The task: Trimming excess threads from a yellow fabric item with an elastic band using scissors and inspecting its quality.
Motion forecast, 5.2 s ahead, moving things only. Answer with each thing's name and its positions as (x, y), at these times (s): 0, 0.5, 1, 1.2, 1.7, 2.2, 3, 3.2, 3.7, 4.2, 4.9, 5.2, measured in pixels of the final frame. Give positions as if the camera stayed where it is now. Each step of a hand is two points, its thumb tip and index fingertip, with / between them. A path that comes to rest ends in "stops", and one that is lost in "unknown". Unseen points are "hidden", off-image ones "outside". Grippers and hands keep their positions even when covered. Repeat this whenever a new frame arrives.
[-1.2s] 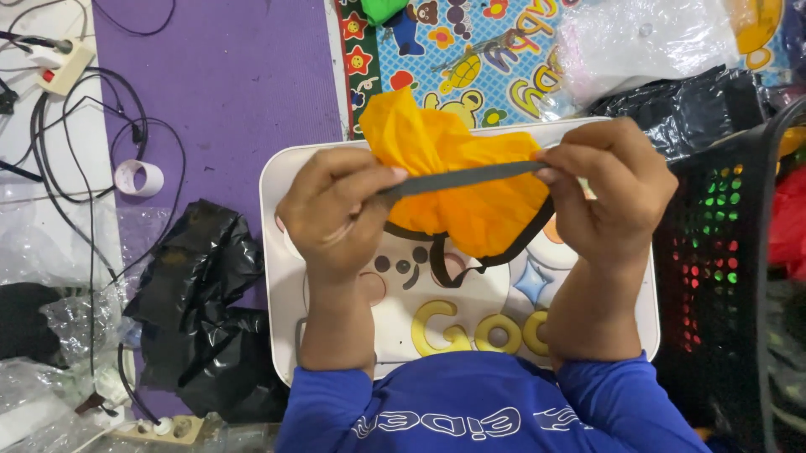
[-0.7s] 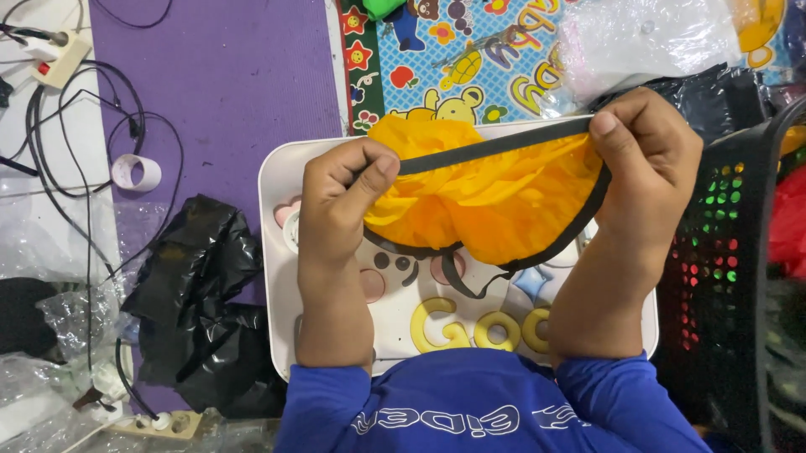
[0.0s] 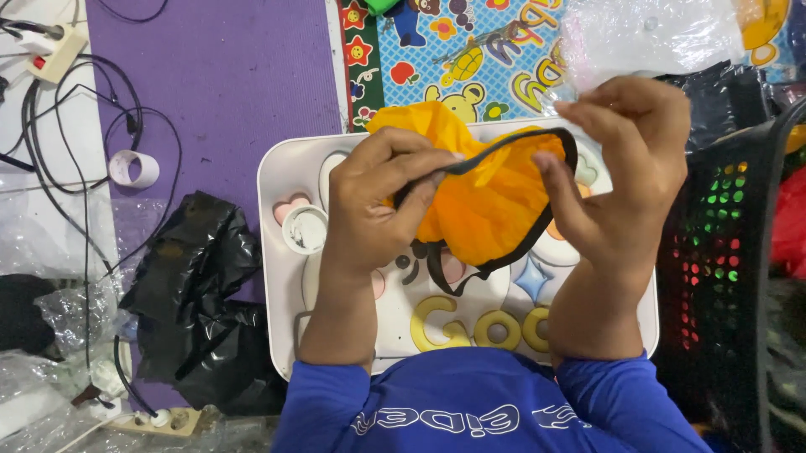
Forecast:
yellow fabric cover with black elastic band: (479, 189) (472, 159) (487, 161) (485, 154) (469, 162) (474, 193) (448, 177) (462, 166) (470, 137) (483, 140) (479, 155) (478, 170)
left hand: (437, 171)/(455, 159) (411, 161)/(409, 181) (379, 178)/(374, 201) (365, 178)/(359, 201) (383, 157)/(383, 146) (359, 163)/(370, 167) (455, 190)/(458, 184) (423, 161)/(428, 157) (365, 161)/(372, 182) (377, 162)/(366, 187) (392, 165)/(387, 175) (427, 165)/(406, 159)
right hand: (541, 143)/(561, 106) (548, 153)/(555, 175) (606, 151)/(624, 182) (661, 147)/(648, 182) (606, 132)/(599, 134) (613, 130)/(609, 137) (497, 166)/(503, 166) (562, 143)/(566, 156) (655, 135)/(653, 170) (708, 127)/(702, 177) (656, 132)/(649, 144) (609, 124)/(615, 122)

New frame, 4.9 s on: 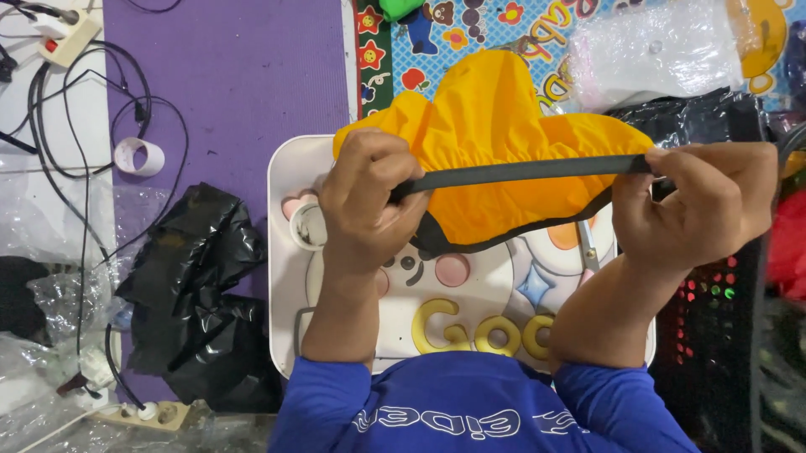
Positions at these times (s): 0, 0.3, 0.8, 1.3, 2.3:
yellow fabric cover with black elastic band: (497, 157) (496, 172) (493, 210) (472, 197) (490, 190)
left hand: (413, 162)/(410, 170) (447, 164)/(427, 157) (428, 169)/(434, 174) (461, 193)/(476, 178) (450, 169)/(469, 169)
right hand: (667, 145)/(661, 155) (624, 135)/(630, 133) (602, 147)/(581, 144) (515, 159)/(513, 168) (532, 162)/(547, 166)

